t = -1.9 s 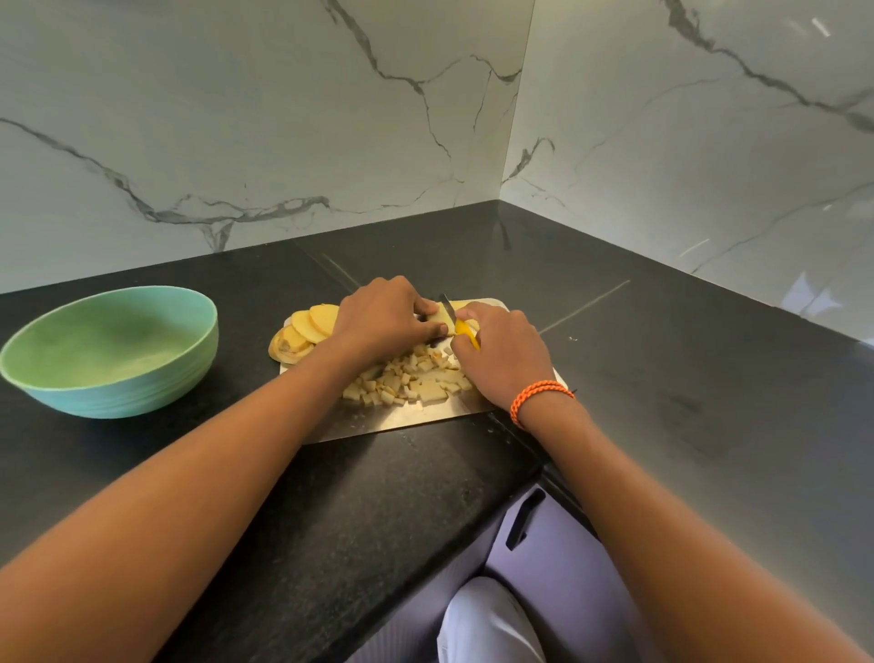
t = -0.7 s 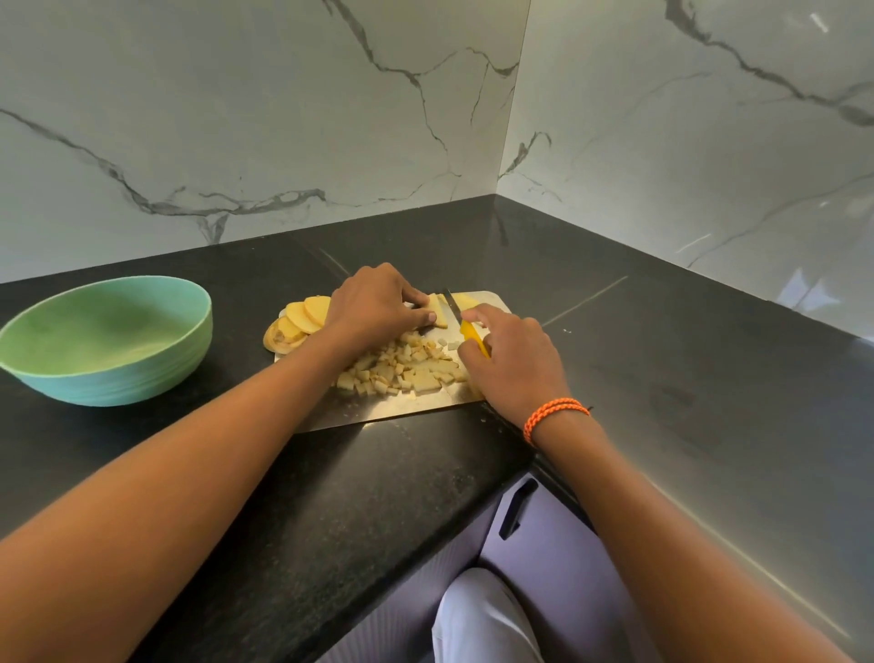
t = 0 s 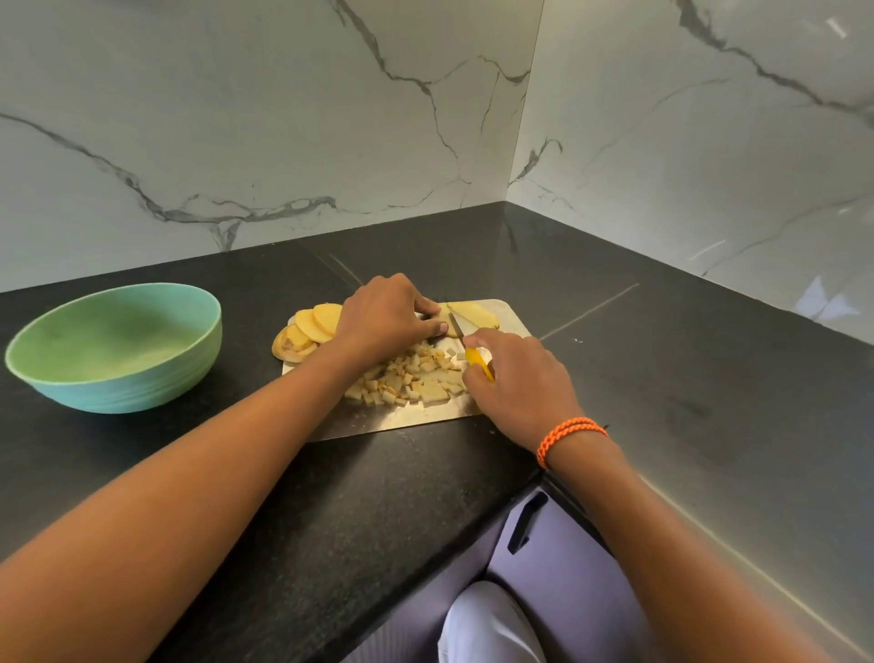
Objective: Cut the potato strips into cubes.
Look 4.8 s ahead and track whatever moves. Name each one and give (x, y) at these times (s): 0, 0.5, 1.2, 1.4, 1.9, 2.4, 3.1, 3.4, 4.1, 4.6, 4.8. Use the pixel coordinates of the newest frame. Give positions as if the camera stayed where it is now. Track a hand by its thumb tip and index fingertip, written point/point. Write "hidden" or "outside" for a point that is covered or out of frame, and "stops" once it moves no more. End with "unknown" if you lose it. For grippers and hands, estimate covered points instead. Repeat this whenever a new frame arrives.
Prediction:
yellow-handled knife: (470, 351) (488, 345) (459, 334) (470, 355) (484, 348) (457, 332) (489, 346) (455, 334) (463, 344) (501, 327) (528, 310)
right hand: (468, 357)/(462, 331) (492, 355)/(485, 324) (455, 336)/(452, 317) (469, 362)/(464, 337) (482, 359)/(479, 332) (452, 332)/(451, 311) (495, 359)/(486, 328) (457, 340)/(452, 314) (459, 350)/(455, 327) (507, 333)/(499, 315) (531, 319)/(523, 294)

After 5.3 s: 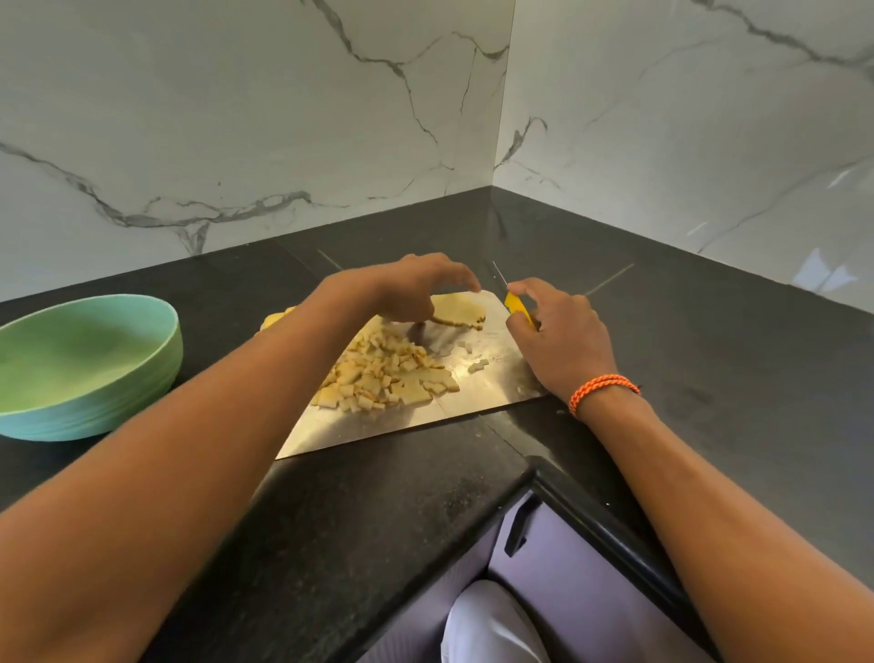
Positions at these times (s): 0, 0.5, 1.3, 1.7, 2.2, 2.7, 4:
yellow-handled knife: (512, 299) (507, 301) (501, 319) (490, 321) (493, 317) (484, 325) (476, 322)
left hand: (415, 312)/(475, 293) (436, 330)/(463, 303) (415, 319)/(427, 294) (424, 315)/(428, 298) (425, 310)/(421, 295) (466, 316)/(444, 295) (464, 316)/(442, 293)
right hand: (517, 305)/(509, 280) (509, 305)/(507, 281) (507, 318)/(507, 312) (496, 320)/(493, 309) (499, 317)/(496, 307) (489, 324)/(486, 315) (479, 322)/(474, 294)

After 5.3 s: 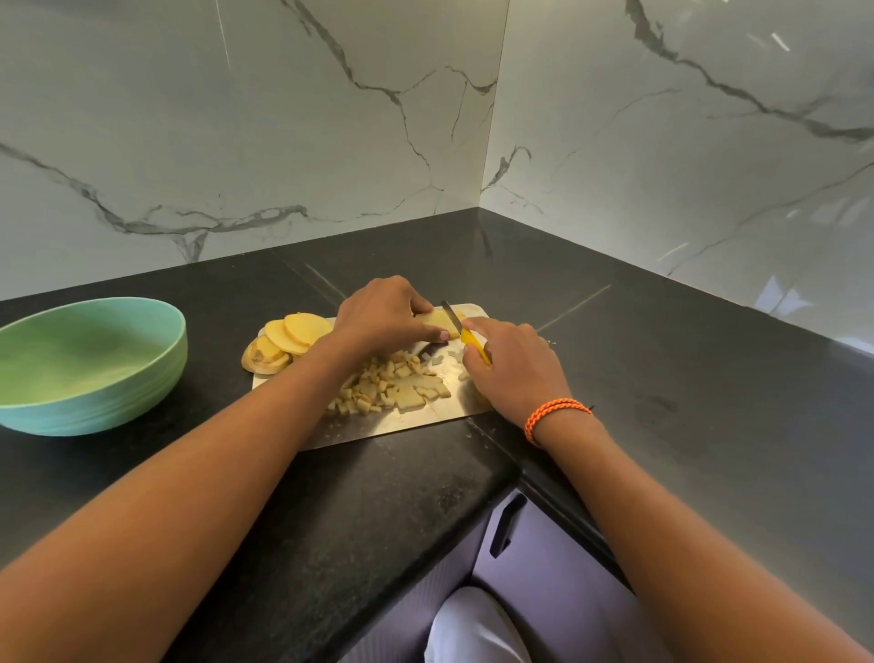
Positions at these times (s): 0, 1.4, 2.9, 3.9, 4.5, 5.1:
yellow-handled knife: (466, 335) (465, 338) (456, 327) (466, 362) (440, 334) (439, 340)
left hand: (451, 325)/(432, 307) (441, 328)/(423, 305) (440, 325)/(423, 303) (437, 325)/(417, 318) (420, 327)/(411, 309) (432, 326)/(411, 318)
right hand: (467, 337)/(463, 310) (469, 341)/(460, 314) (463, 332)/(454, 304) (469, 366)/(461, 342) (444, 334)/(436, 311) (437, 343)/(434, 324)

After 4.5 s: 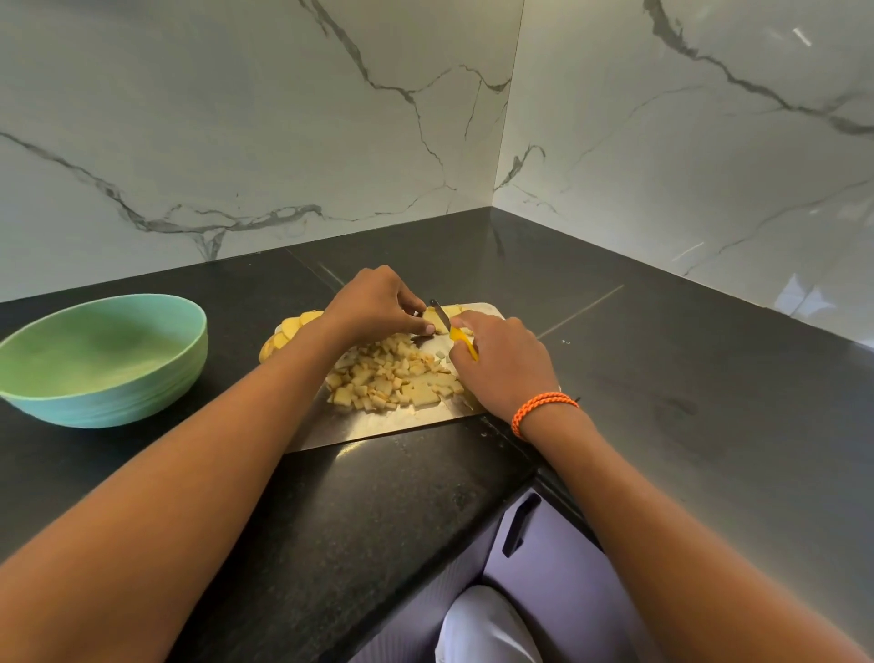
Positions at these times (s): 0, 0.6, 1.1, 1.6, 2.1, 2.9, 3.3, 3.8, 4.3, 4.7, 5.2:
yellow-handled knife: (455, 332) (453, 338) (484, 361) (448, 333) (445, 337) (450, 340) (473, 366) (472, 341) (470, 334) (520, 322) (488, 336)
potato slice in strips: (444, 316) (448, 315) (455, 320) (444, 315) (447, 315) (447, 317) (456, 321) (454, 320) (454, 320) (454, 320) (440, 338)
left hand: (434, 325)/(424, 308) (446, 324)/(424, 317) (443, 325)/(427, 312) (423, 319)/(420, 311) (423, 319)/(420, 309) (430, 320)/(420, 316) (431, 320)/(420, 315) (412, 298)/(418, 302) (441, 335)/(447, 314) (431, 303)/(442, 284) (421, 298)/(442, 303)
right hand: (458, 333)/(450, 309) (451, 342)/(448, 323) (487, 366)/(479, 336) (451, 335)/(446, 309) (449, 335)/(442, 312) (451, 342)/(444, 321) (474, 370)/(463, 344) (481, 348)/(470, 326) (483, 339)/(473, 324) (533, 318)/(535, 325) (506, 337)/(509, 346)

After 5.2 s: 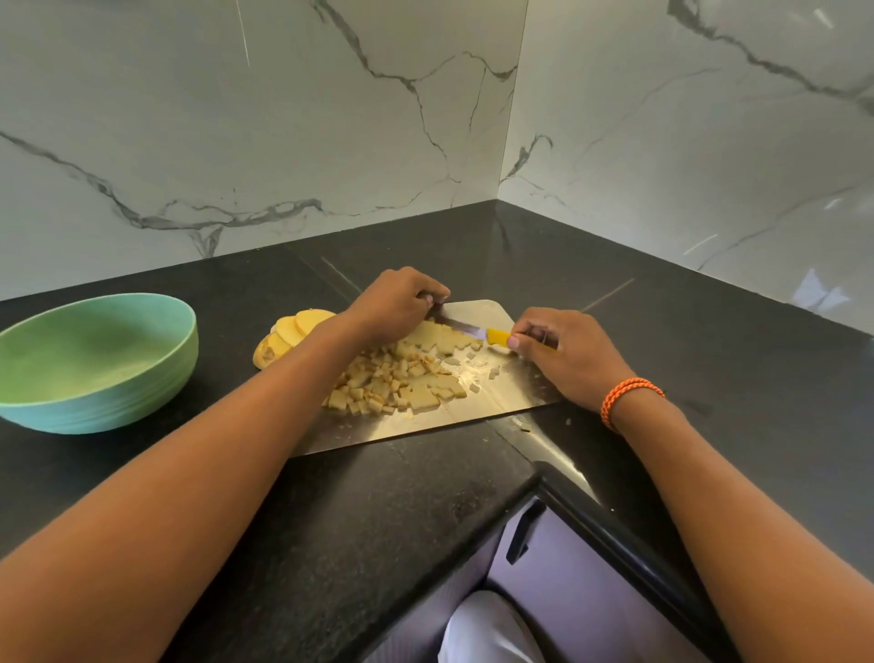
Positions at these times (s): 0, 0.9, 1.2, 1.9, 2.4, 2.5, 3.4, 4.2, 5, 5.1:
yellow-handled knife: (492, 335) (463, 352) (460, 345) (483, 338) (478, 330) (479, 333) (477, 336) (514, 313) (491, 332) (493, 327)
potato slice in strips: (442, 336) (415, 333) hidden hidden hidden hidden hidden hidden hidden hidden
round potato slice: (314, 320) (314, 320) (316, 321) (320, 325) (322, 327) (324, 327) (332, 310) (451, 305) (461, 324) (463, 323)
left hand: (423, 295)/(445, 300) (406, 267)/(412, 313) (450, 295)/(443, 307) (405, 281)/(423, 289) (320, 314)/(322, 286) (315, 338)/(317, 304) (337, 294)/(335, 280) (458, 276)/(456, 271) (469, 329)/(461, 306) (467, 329)/(456, 305)
right hand: (511, 336)/(514, 345) (472, 351)/(469, 357) (472, 347)/(470, 347) (498, 332)/(490, 335) (495, 327)/(487, 330) (495, 330)/(488, 331) (492, 333)/(485, 332) (529, 309)/(523, 316) (494, 338)/(492, 314) (499, 334)/(496, 311)

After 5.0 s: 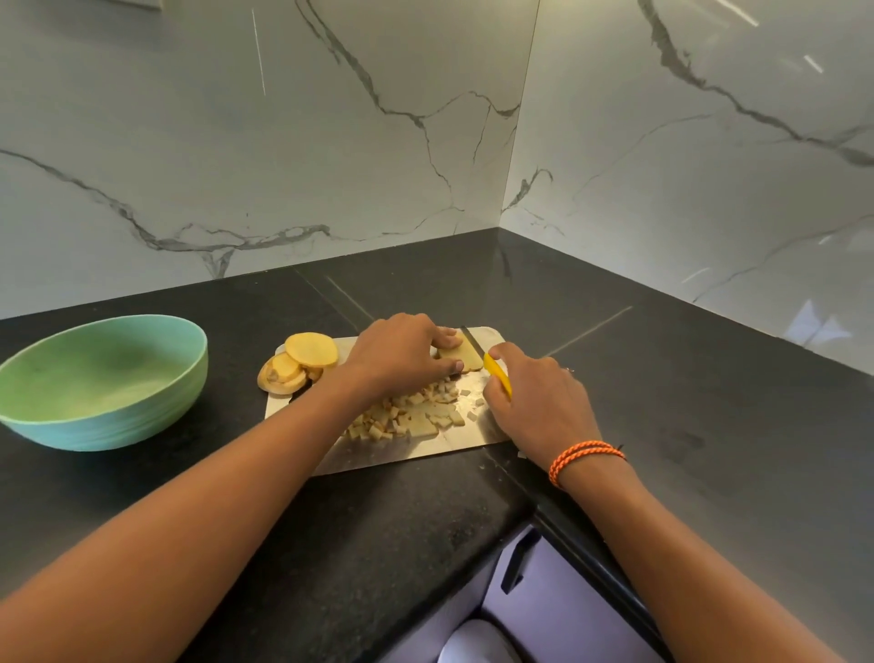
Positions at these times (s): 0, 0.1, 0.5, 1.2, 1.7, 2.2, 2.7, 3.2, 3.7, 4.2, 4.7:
yellow-handled knife: (489, 361) (491, 356) (495, 361) (491, 367) (509, 396) (485, 358) (499, 397) (489, 362) (478, 366) (502, 394) (475, 347)
left hand: (468, 357)/(461, 333) (467, 356)/(457, 332) (465, 354)/(451, 328) (463, 353)/(449, 327) (458, 350)/(445, 325) (460, 349)/(447, 325) (460, 351)/(449, 324) (459, 350)/(441, 324) stops
right hand: (492, 367)/(491, 343) (497, 363)/(495, 341) (501, 363)/(494, 339) (495, 371)/(488, 351) (512, 400)/(505, 368) (490, 361)/(484, 339) (496, 404)/(492, 373) (491, 369)/(486, 340) (475, 371)/(473, 348) (499, 403)/(496, 374) (473, 356)/(472, 335)

